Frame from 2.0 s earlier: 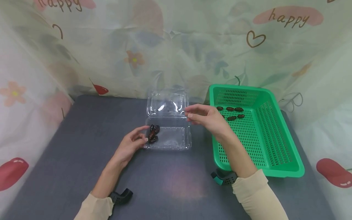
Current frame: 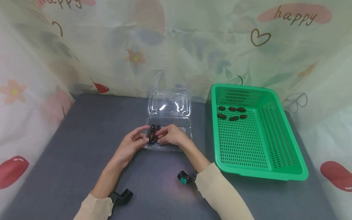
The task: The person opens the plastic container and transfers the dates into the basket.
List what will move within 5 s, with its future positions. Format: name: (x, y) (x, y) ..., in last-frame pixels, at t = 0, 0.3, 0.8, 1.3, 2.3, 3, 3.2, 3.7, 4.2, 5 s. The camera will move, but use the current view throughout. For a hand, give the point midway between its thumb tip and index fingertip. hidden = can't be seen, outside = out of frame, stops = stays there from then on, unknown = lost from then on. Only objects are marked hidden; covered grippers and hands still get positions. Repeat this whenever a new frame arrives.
dark brown date: (155, 140) (153, 143) (153, 143) (154, 137) (180, 119) (214, 104) (218, 105) (223, 109) (222, 121) (221, 126)
right hand: (157, 138) (157, 140) (156, 141) (158, 134) (182, 118) (214, 104) (218, 104) (224, 107) (223, 119) (222, 125)

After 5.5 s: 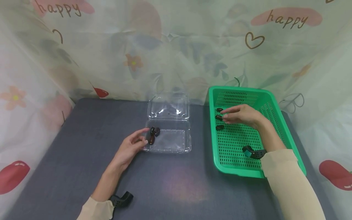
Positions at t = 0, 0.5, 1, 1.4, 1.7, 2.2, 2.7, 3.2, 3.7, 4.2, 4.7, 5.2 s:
dark brown date: (157, 132) (157, 132) (157, 132) (157, 132) (157, 132) (157, 132) (157, 132) (156, 134) (154, 141) (153, 143) (155, 138) (176, 130)
right hand: (222, 116) (211, 107) (189, 113) (177, 117) (169, 122) (163, 129) (161, 132) (158, 134) (157, 138) (155, 140) (157, 134) (177, 129)

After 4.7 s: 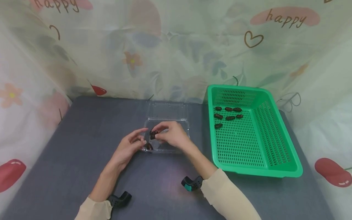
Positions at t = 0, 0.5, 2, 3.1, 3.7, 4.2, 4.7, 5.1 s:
dark brown date: (153, 136) (175, 129) (232, 123) (230, 128) stops
right hand: (155, 133) (176, 127) (232, 122) (231, 128) (232, 126) (223, 124) (202, 124) (177, 130)

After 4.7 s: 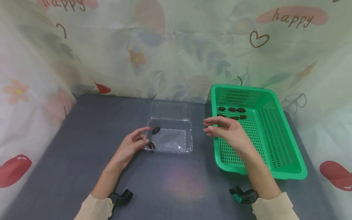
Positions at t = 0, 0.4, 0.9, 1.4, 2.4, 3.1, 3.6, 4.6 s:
reddish brown date: (152, 145) (152, 145) (152, 145) (152, 145) (151, 146) (158, 135) (182, 131) (226, 129)
right hand: (205, 124) (179, 130) (160, 136) (156, 140) (152, 144) (159, 134) (181, 131) (224, 128)

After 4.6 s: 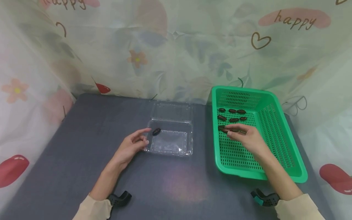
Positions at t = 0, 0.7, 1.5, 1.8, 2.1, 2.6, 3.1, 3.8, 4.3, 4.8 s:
reddish brown date: (227, 130) (224, 135) (223, 139) stops
right hand: (225, 129) (224, 135) (224, 137) (224, 136) (226, 132) (222, 127) (203, 122) (175, 126) (166, 130) (163, 132)

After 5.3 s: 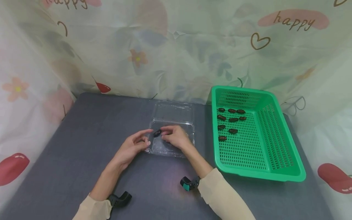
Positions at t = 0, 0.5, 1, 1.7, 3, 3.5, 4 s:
dark brown date: (157, 133) (156, 137) (155, 140) (159, 138) (211, 126) (232, 126) (237, 130)
right hand: (162, 132) (160, 134) (157, 138) (159, 138) (211, 125) (230, 125) (236, 128)

